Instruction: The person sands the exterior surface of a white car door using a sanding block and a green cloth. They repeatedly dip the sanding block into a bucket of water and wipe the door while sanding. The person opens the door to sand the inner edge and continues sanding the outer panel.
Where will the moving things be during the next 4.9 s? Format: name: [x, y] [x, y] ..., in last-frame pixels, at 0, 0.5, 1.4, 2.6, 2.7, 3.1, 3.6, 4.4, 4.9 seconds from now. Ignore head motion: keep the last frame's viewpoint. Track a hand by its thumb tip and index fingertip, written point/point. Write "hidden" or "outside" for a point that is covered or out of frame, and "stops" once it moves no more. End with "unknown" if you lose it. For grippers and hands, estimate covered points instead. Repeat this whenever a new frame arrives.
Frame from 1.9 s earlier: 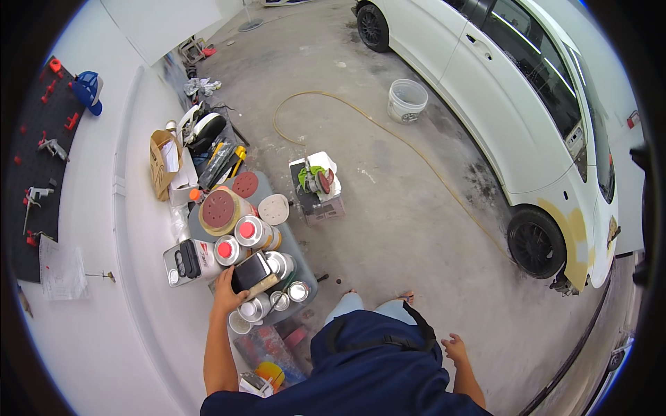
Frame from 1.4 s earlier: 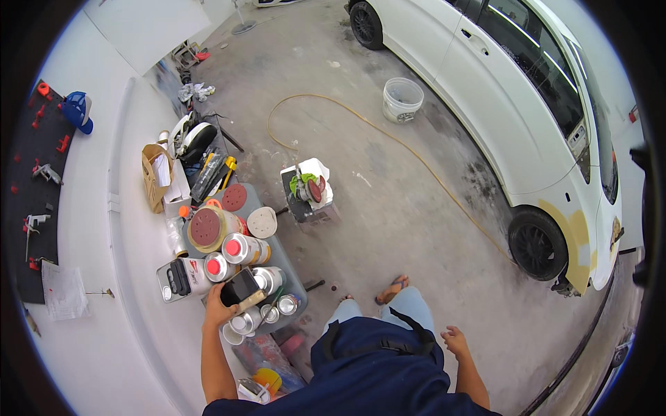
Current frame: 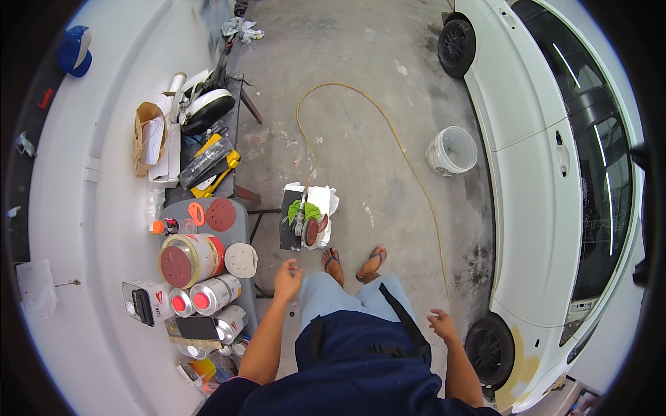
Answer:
left hand: [301, 273]/[294, 262] [323, 251]/[313, 245] [329, 262]/[319, 255] [437, 101]/[433, 97] [439, 96]/[440, 98] [481, 125]/[484, 131] [432, 137]/[431, 148] [458, 87]/[457, 91] [445, 86]/[444, 91]
right hand: [425, 315]/[428, 310] [427, 290]/[427, 281] [379, 284]/[377, 274] [443, 158]/[437, 164] [438, 147]/[431, 152] [434, 141]/[427, 147] [344, 100]/[338, 99] [404, 89]/[398, 95] [386, 77]/[378, 85]

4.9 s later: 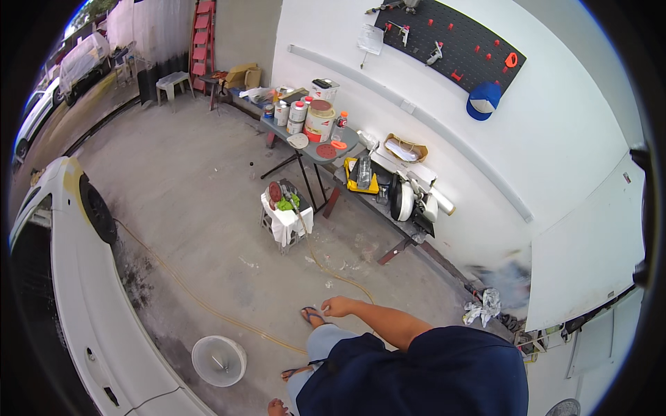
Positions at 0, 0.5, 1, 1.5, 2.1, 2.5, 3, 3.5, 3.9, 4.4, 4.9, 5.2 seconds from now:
long dark sanding block: [364, 171] [364, 171] [364, 172] [380, 165] [380, 175] [380, 177] [347, 161] [341, 203] [367, 193] [407, 179] [364, 204] [352, 216]
black sandpaper sheet: [356, 172] [356, 172] [356, 172] [360, 173] [359, 165] [353, 169] [365, 181] [328, 195] [345, 220] [362, 174] stops
left hand: [278, 399]/[276, 397] [294, 330]/[294, 332] [361, 210]/[356, 209] [353, 187]/[345, 186] [361, 177]/[356, 176] [352, 176]/[343, 178] [370, 196]/[352, 197] [348, 186]/[319, 188] [340, 202]/[325, 210] [377, 172]/[361, 164] [336, 194]/[327, 207] [326, 205]/[316, 222]
right hand: [325, 315]/[324, 308] [358, 192]/[371, 184] [359, 175]/[370, 165] [384, 168]/[382, 163] [387, 176]/[378, 180] [388, 177]/[374, 180] [366, 179]/[355, 186] [348, 197]/[333, 210] [376, 189]/[364, 201] [408, 178]/[402, 183] [363, 199]/[356, 206] [343, 212]/[341, 219]

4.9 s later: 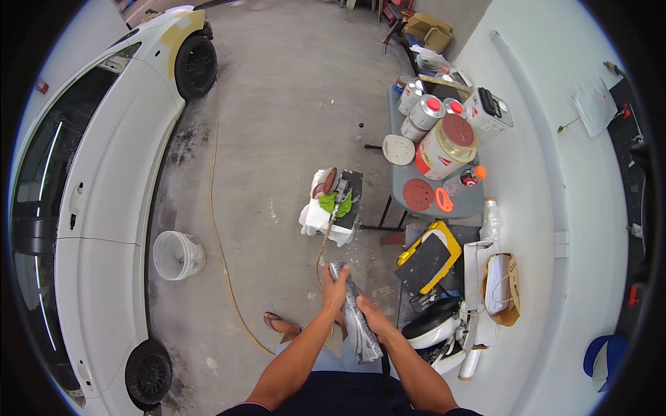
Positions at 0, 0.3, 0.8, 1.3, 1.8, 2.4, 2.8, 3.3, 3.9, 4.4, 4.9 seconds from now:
long dark sanding block: [355, 313] [334, 306] [315, 277] [319, 286] [312, 302] [273, 283] [189, 340] [154, 364] [92, 311] [76, 300] [117, 314]
black sandpaper sheet with white smudges: [351, 200] [351, 200] [351, 200] [355, 202] [359, 198] [273, 283] [187, 341] [153, 364] [92, 307] [77, 298] [115, 314]
left hand: [348, 266]/[334, 263] [322, 264]/[310, 263] [310, 259]/[316, 267] [305, 277]/[317, 277] [297, 289]/[309, 291] [263, 269]/[224, 260] [171, 329]/[168, 312] [138, 361]/[134, 347] [87, 306]/[71, 307] [79, 300]/[66, 299] [99, 312]/[108, 308]
right hand: [360, 308]/[357, 298] [330, 291]/[337, 287] [359, 207]/[363, 213] [361, 199]/[365, 201] [367, 193]/[370, 195] [289, 265]/[277, 245] [190, 330]/[172, 313] [135, 344]/[135, 326] [81, 292]/[83, 287] [74, 299]/[68, 276] [112, 320]/[111, 302]

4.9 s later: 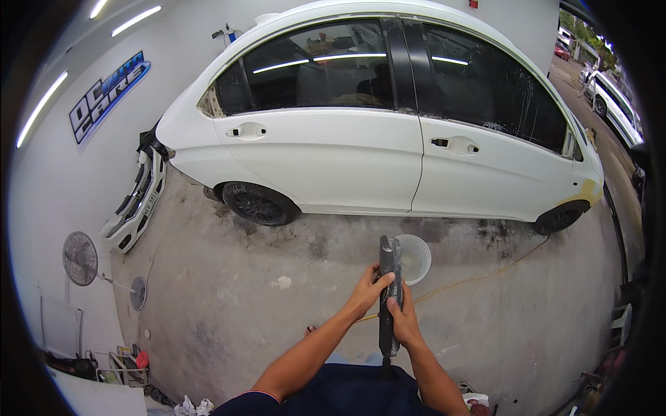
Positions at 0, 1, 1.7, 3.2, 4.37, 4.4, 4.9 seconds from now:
long dark sanding block: [389, 295] [381, 291] [364, 270] [375, 302] [367, 310] [367, 310] [343, 255]
black sandpaper sheet with white smudges: [390, 295] [381, 291] [364, 270] [375, 302] [367, 310] [367, 310] [343, 255]
green cloth: outside outside outside outside [446, 371] [434, 355] [338, 251]
white plastic bucket: [410, 259] [410, 259] [397, 260] [363, 259] stops
left hand: [387, 266]/[385, 265] [366, 266]/[357, 258] [383, 256]/[384, 259] [373, 300]/[379, 294] [361, 306]/[378, 303] [360, 306]/[379, 303] [347, 254]/[351, 256]
right hand: [383, 293]/[397, 275] [389, 290]/[383, 290] [362, 266]/[377, 276] outside [447, 380]/[453, 374] [435, 366]/[441, 360] [331, 262]/[347, 255]

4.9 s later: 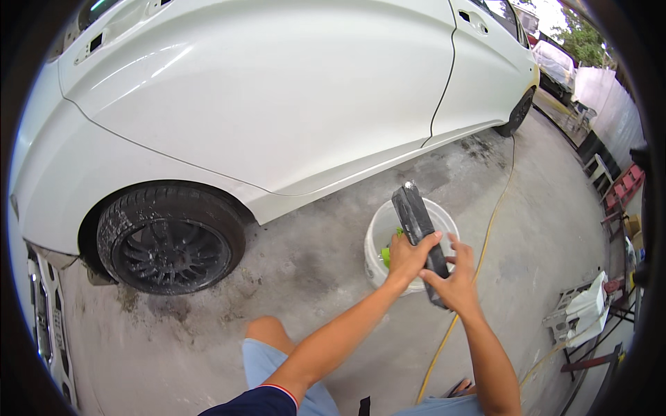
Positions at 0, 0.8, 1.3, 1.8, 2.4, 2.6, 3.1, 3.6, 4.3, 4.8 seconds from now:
long dark sanding block: [424, 245] [382, 337] [463, 342] [498, 352] [488, 343] [483, 341] [485, 342] [503, 359] [524, 383] [499, 356]
black sandpaper sheet with white smudges: [424, 245] [382, 337] [463, 342] [498, 352] [488, 343] [483, 341] [485, 342] [503, 359] [524, 383] [499, 356]
green cloth: [389, 253] [365, 346] [386, 314] [405, 250] [382, 251] [376, 264] [378, 300] [385, 292] [374, 299] [379, 289]
white plastic bucket: [410, 243] [410, 243] [410, 243] [410, 243] [410, 244] [404, 253] [394, 267] stops
left hand: [435, 234]/[425, 240] [381, 327]/[396, 328] [393, 288]/[389, 276] [421, 238]/[414, 231] [377, 273]/[381, 266] [369, 282]/[373, 275] [366, 302]/[364, 293] [397, 283]/[401, 279] [374, 300]/[378, 291] [398, 291]/[387, 293]
right hand: [413, 275]/[437, 236] [398, 345]/[398, 332] [476, 350]/[474, 338] [513, 364]/[506, 348] [491, 350]/[493, 336] [486, 348]/[488, 333] [488, 349]/[493, 332] [510, 378]/[506, 355] [523, 407]/[503, 382] [519, 373]/[494, 359]

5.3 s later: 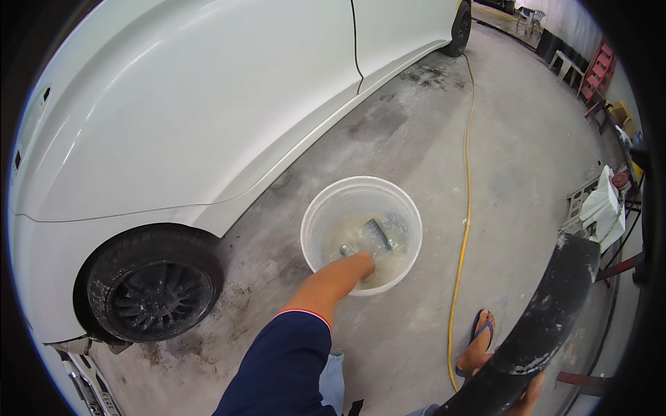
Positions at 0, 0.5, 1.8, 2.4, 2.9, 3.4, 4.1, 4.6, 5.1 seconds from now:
long dark sanding block: [536, 338] [518, 308] [346, 252] [235, 128] [235, 137] [263, 136] [257, 150] [262, 142] [204, 159]
black sandpaper sheet with white smudges: [536, 338] [518, 308] [346, 252] [235, 128] [235, 137] [263, 136] [257, 150] [262, 142] [204, 159]
green cloth: [299, 229] [220, 178] [98, 144] [70, 154] stops
left hand: [361, 281]/[366, 273] [224, 190]/[221, 173] [102, 165]/[112, 143] [66, 176]/[76, 154] [63, 172]/[71, 150] [68, 167]/[75, 146] [66, 169]/[72, 149] stops
right hand: [544, 377]/[519, 335] [535, 347]/[492, 305] [340, 229]/[361, 223] [217, 138]/[250, 126] [226, 134]/[260, 128] [249, 128]/[279, 132] [246, 140]/[279, 144] [244, 136]/[278, 138] [208, 144]/[245, 138]

